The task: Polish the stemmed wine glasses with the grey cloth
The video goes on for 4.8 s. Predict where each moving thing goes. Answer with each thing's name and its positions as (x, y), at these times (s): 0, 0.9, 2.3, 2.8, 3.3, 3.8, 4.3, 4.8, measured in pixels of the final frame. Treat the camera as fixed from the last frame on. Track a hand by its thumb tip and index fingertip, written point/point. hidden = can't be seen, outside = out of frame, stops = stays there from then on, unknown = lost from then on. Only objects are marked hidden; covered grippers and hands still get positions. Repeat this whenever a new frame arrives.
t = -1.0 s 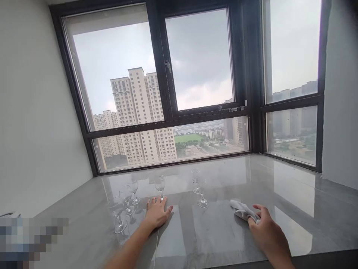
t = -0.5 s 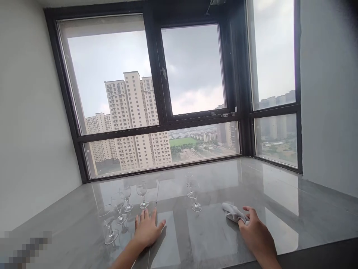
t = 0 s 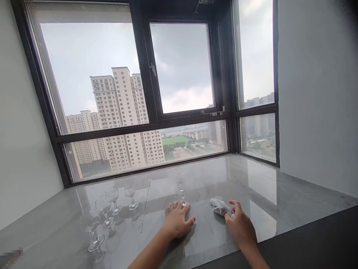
grey cloth: (221, 207) (221, 207) (221, 209) (222, 209) (173, 233) (176, 195) (172, 201) (182, 215)
stemmed wine glass: (182, 195) (127, 207) stops
stemmed wine glass: (180, 183) (180, 183) (127, 234) (166, 206) (166, 207) (173, 213) (170, 209) (172, 213)
left hand: (194, 217)/(189, 205) (172, 232)/(167, 215) (122, 245)/(122, 250) (157, 220)/(161, 219) (160, 221)/(164, 212) (163, 221)/(165, 222) (161, 218)/(165, 215) (164, 220)/(167, 217)
right hand: (228, 210)/(229, 203) (227, 211)/(228, 204) (226, 210)/(229, 205) (226, 210)/(229, 205) (188, 233)/(178, 221) (185, 195)/(179, 183) (183, 205)/(172, 193) (179, 210)/(170, 197)

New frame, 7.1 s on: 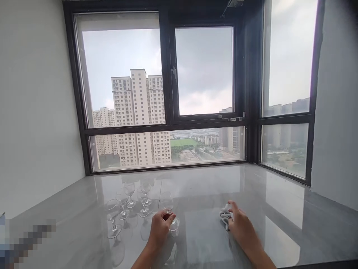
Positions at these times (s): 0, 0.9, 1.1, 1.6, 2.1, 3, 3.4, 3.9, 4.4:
grey cloth: (226, 216) (229, 216) (229, 218) (228, 216) (207, 214) (196, 208) (172, 221) (220, 213) (226, 212)
stemmed wine glass: (143, 203) (143, 203) (143, 203) (147, 192) (188, 216) (182, 208) (166, 215) (168, 212) (202, 202)
stemmed wine glass: (170, 214) (198, 189) stops
left hand: (175, 214)/(174, 218) (187, 201)/(185, 202) (157, 205)/(154, 205) (151, 205)/(151, 203) (177, 221)/(184, 214) (174, 215)/(177, 214) (162, 202)/(163, 208) (176, 216)/(170, 217) (206, 207)/(203, 206)
right hand: (233, 220)/(226, 204) (239, 220)/(231, 205) (236, 219)/(231, 205) (235, 218)/(230, 205) (211, 218)/(210, 205) (198, 201)/(199, 194) (171, 217)/(177, 210) (224, 209)/(225, 203) (235, 213)/(229, 204)

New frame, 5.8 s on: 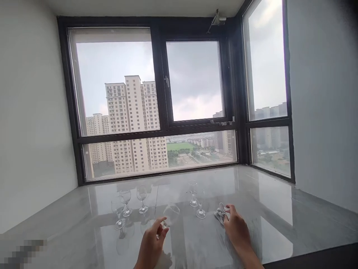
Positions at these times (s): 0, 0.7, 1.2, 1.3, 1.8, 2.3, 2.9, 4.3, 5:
grey cloth: (222, 214) (198, 226) (196, 207) (193, 219) (178, 218) (197, 217) (239, 222) (242, 222) (243, 218)
stemmed wine glass: (170, 217) (180, 210) (180, 214) (176, 211) (182, 215) (188, 219) (189, 214) (207, 215) (207, 215)
stemmed wine glass: (118, 213) (118, 213) (118, 213) (118, 213) (118, 213) (118, 213) (118, 213) (124, 209) (175, 212)
left hand: (167, 227)/(167, 221) (175, 218)/(177, 218) (176, 224)/(177, 224) (174, 219)/(175, 220) unknown
right hand: (229, 214)/(225, 208) (201, 227)/(202, 220) (199, 202)/(200, 195) (195, 211)/(197, 203) (180, 208)/(182, 200) (197, 218)/(192, 202) (249, 219)/(251, 213) (248, 219)/(252, 216) (248, 222)/(250, 213)

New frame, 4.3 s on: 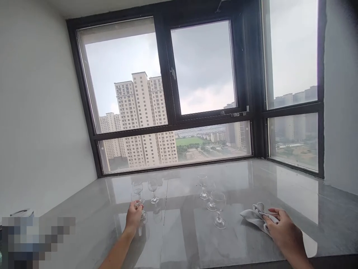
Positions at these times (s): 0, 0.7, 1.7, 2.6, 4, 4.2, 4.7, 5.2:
grey cloth: (257, 217) (259, 214) (234, 232) (191, 212) (244, 215) stops
stemmed wine glass: (137, 199) (185, 204) (184, 202) (181, 208) (177, 204) (175, 206) (182, 206) hidden
left hand: (143, 204)/(140, 202) (178, 213)/(180, 205) (178, 214)/(180, 211) (175, 217)/(179, 218) (175, 210)/(178, 216) (176, 209)/(178, 214) (182, 210)/(181, 218) unknown
right hand: (264, 214)/(269, 212) (264, 217)/(266, 209) (241, 233)/(242, 222) (192, 215)/(191, 203) (258, 219)/(253, 208) (259, 220)/(253, 208) stops

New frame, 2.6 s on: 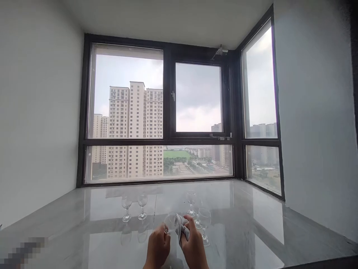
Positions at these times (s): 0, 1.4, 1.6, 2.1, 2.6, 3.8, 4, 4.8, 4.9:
grey cloth: (181, 227) (226, 232) (225, 230) (226, 231) (226, 231) (229, 233) (229, 234) (176, 243) (162, 239)
stemmed wine glass: (171, 223) (168, 219) (167, 221) (173, 221) hidden (181, 207) stops
stemmed wine glass: (142, 205) (142, 205) (142, 205) (142, 205) (142, 205) (143, 203) (151, 205) (168, 230) (162, 233)
left hand: (164, 233)/(168, 234) (164, 226)/(166, 233) (164, 225)/(166, 230) (171, 227)/(168, 235) unknown
right hand: (182, 229)/(182, 218) (237, 236)/(233, 225) (237, 236)/(233, 225) (238, 237)/(233, 226) (239, 237)/(235, 226) (237, 235)/(238, 227) (236, 235)/(238, 228) (180, 248)/(172, 238) (173, 240)/(162, 232)

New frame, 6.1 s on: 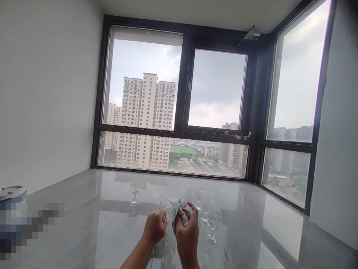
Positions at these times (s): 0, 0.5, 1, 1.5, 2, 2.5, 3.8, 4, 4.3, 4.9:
grey cloth: (181, 214) (174, 222) (247, 241) (246, 237) (246, 238) (246, 238) (201, 237) (190, 234) (199, 217) (198, 227)
stemmed wine glass: (134, 193) (134, 193) (134, 193) (134, 193) (134, 193) (137, 189) (187, 218) (184, 227) (191, 221) (194, 226)
stemmed wine glass: (170, 214) (169, 212) (168, 210) (188, 218) (191, 212) stops
right hand: (179, 214)/(185, 204) (184, 223)/(184, 202) (252, 237)/(261, 236) (252, 239)/(258, 234) (252, 239)/(258, 234) (252, 239)/(257, 235) (206, 231)/(206, 216) (194, 234)/(196, 221) (207, 220)/(204, 209) (207, 233)/(199, 204)

